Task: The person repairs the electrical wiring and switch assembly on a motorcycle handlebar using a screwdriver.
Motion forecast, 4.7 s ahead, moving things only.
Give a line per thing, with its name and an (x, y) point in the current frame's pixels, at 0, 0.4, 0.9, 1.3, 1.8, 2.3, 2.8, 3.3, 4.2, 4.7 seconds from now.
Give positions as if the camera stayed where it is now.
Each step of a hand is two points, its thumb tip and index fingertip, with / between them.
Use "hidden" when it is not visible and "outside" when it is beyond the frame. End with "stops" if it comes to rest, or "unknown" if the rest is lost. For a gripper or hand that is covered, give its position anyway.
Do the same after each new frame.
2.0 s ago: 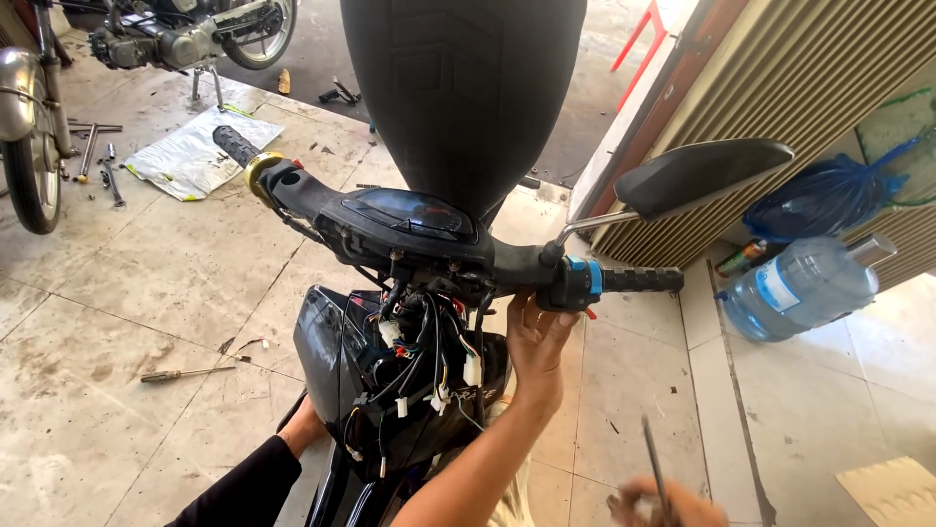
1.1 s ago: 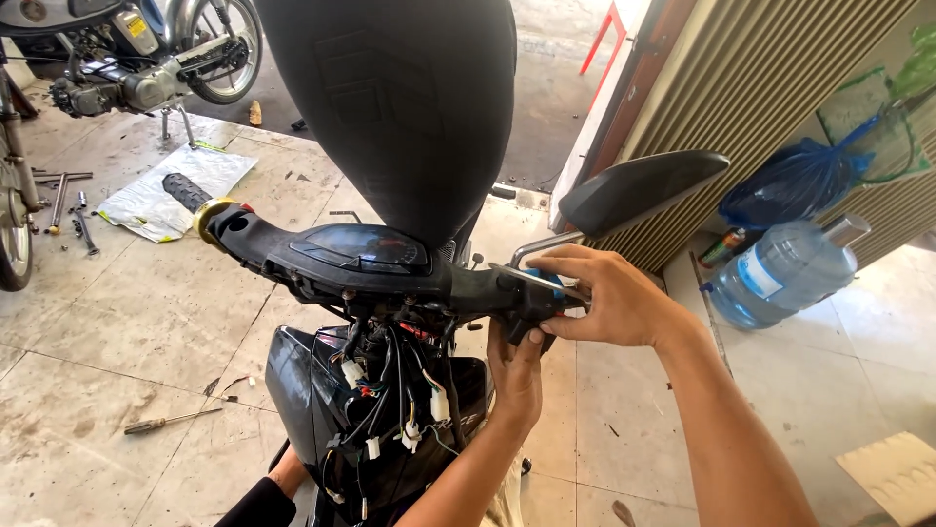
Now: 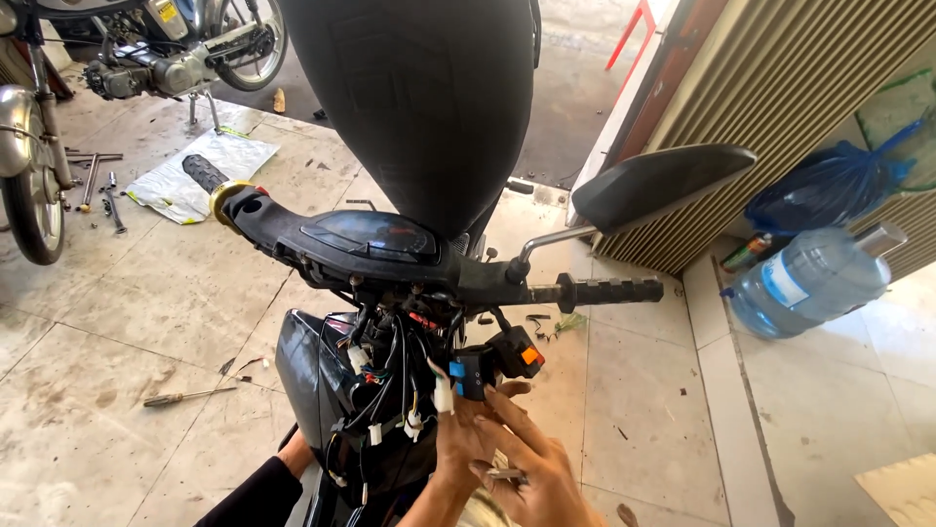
black handlebar switch assembly with colored buttons: (494, 363) (504, 359) (500, 338) (505, 339) (504, 353) (519, 360) (503, 364) (500, 356) (508, 350) (506, 349)
screwdriver with purple handle: (505, 473) (527, 431) (554, 379) (562, 375) (561, 386) (559, 353) (566, 405) (558, 417) (544, 377) (552, 360)
left hand: (467, 386)/(484, 365) (481, 390)/(500, 357) (478, 365)/(503, 347) (495, 367)/(493, 331) (489, 407)/(489, 345) (514, 403)/(488, 354) (504, 407)/(496, 369) (474, 379)/(487, 362) (483, 367)/(492, 350) (469, 362)/(477, 357)
right hand: (475, 468)/(478, 421) (513, 438)/(512, 406) (510, 386)/(522, 341) (513, 379)/(532, 336) (515, 374)/(532, 336) (537, 368)/(530, 361) (523, 380)/(541, 350) (516, 383)/(526, 367) (495, 379)/(524, 318) (502, 387)/(530, 322)

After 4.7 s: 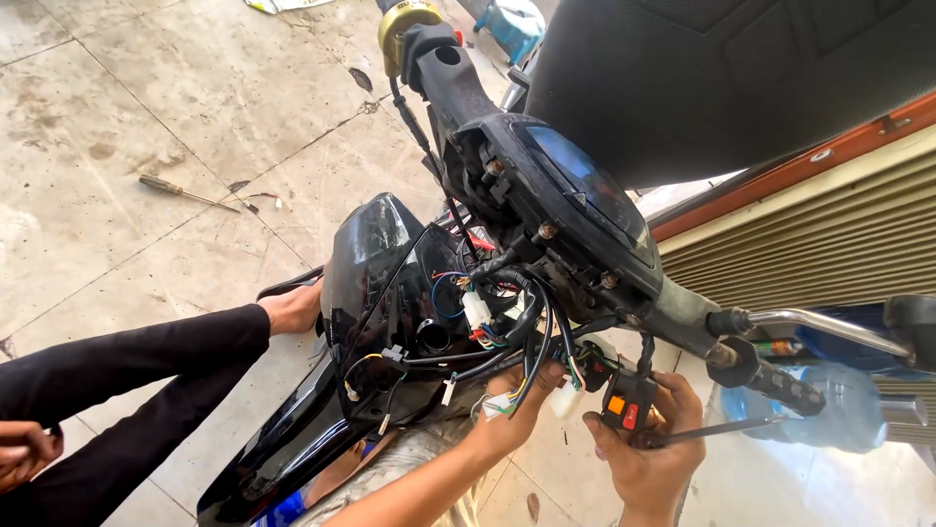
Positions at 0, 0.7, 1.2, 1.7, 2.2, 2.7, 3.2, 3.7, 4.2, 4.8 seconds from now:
screwdriver with purple handle: (670, 438) (695, 481) (677, 488) (660, 496) (643, 503) (672, 499) (678, 494) (642, 502) (620, 504) (619, 495)
left hand: (556, 372)/(562, 368) (577, 429)/(585, 365) (545, 386)/(580, 351) (565, 405)/(593, 352) (569, 421)/(596, 355) (577, 427)/(601, 354) (582, 423)/(600, 349) (577, 410)/(599, 351) (580, 403)/(596, 349) (562, 383)/(590, 349)
right hand: (590, 427)/(658, 377) (641, 459)/(681, 408) unknown

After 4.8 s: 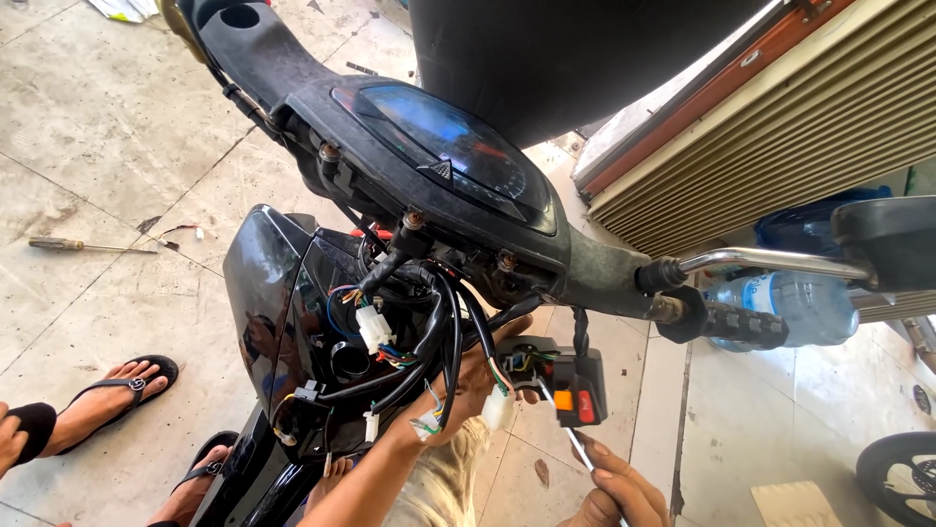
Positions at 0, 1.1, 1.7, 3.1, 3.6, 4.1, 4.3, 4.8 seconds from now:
black handlebar switch assembly with colored buttons: (553, 378) (578, 384) (572, 386) (581, 390) (590, 392) (570, 391) (576, 396) (578, 396)
screwdriver with purple handle: (591, 468) (615, 473) (603, 474) hidden (647, 493) (623, 499) (641, 502) (655, 452)
left hand: (491, 377)/(530, 323) (533, 403)/(539, 335) (521, 384)/(544, 335) (535, 425)/(542, 353) (537, 434)/(544, 370) (529, 433)/(525, 363) (535, 429)/(546, 354) (544, 440)/(561, 363)
right hand: (616, 480)/(610, 478) (631, 498)/(625, 479) (620, 493)/(605, 473) unknown

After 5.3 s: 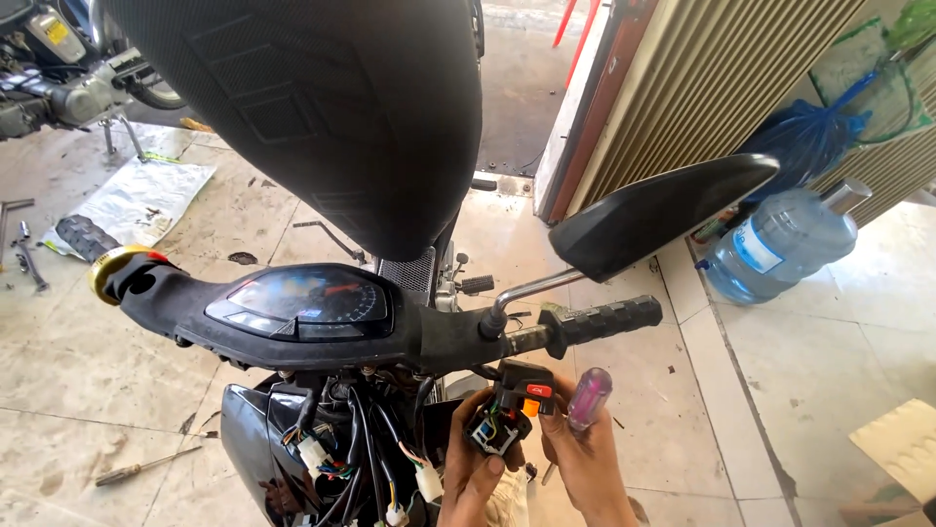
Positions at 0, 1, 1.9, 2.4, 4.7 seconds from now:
black handlebar switch assembly with colored buttons: (509, 408) (497, 428) (498, 419) (496, 419) (499, 410)
screwdriver with purple handle: (576, 420) outside outside (606, 415) hidden
left hand: (500, 456)/(490, 391) (485, 486)/(486, 404) (491, 476)/(481, 387) (454, 458)/(496, 400) (484, 457)/(493, 384)
right hand: (541, 410)/(537, 376) outside/(669, 496) (741, 484)/outside (768, 447)/(728, 365) unknown

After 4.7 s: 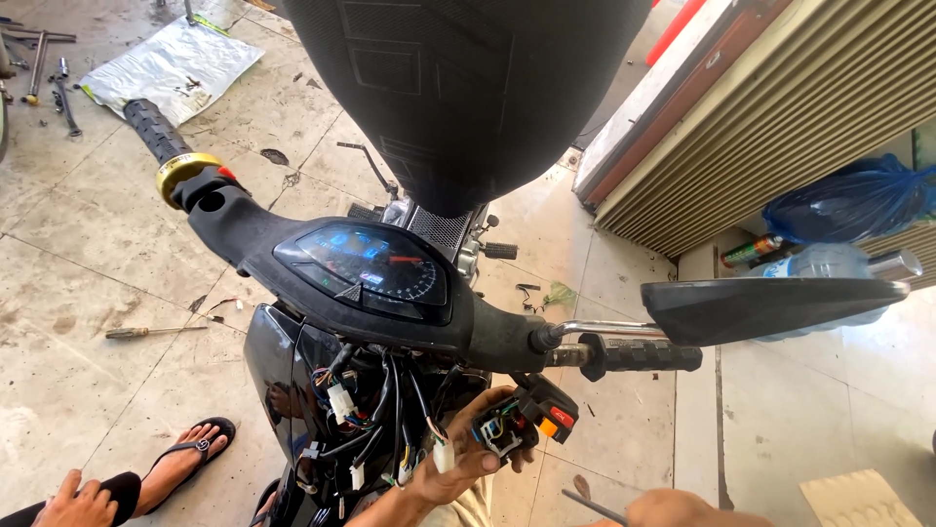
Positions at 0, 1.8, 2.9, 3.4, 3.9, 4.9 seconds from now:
black handlebar switch assembly with colored buttons: (522, 419) (519, 422) (524, 392) (526, 396) (525, 405) (518, 395)
left hand: (502, 461)/(519, 388) (488, 464)/(510, 389) (502, 436)/(511, 410) (505, 440)/(522, 407) (523, 450)/(533, 409) (483, 423)/(499, 371)

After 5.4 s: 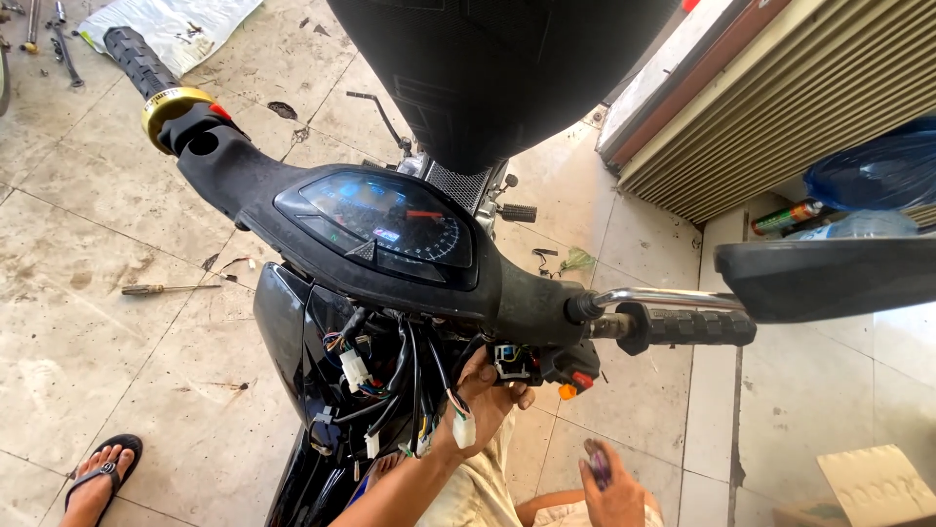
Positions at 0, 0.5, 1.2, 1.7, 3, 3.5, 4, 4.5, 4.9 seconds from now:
black handlebar switch assembly with colored buttons: (544, 365) (545, 376) (539, 386) (544, 393) (540, 377) (546, 373) (533, 380) (536, 389) (536, 378)
screwdriver with purple handle: (600, 468) (594, 409) (578, 417) (585, 418) (595, 416) (600, 422) (606, 424) (591, 416) (616, 432)
left hand: (496, 369)/(515, 347) (484, 378)/(489, 359) (502, 416)/(525, 350) (511, 433)/(529, 351) (520, 420)/(526, 342) (534, 417)/(533, 339) (518, 428)/(522, 346) (541, 459)/(516, 363) (508, 414)/(519, 360)
right hand: (581, 468)/(596, 443) (547, 415)/(589, 348) (586, 398)/(573, 351) (590, 403)/(575, 355) (564, 395)/(573, 342) (555, 403)/(586, 342) (577, 397)/(579, 354) (603, 367)/(568, 352) (603, 386)/(589, 355)

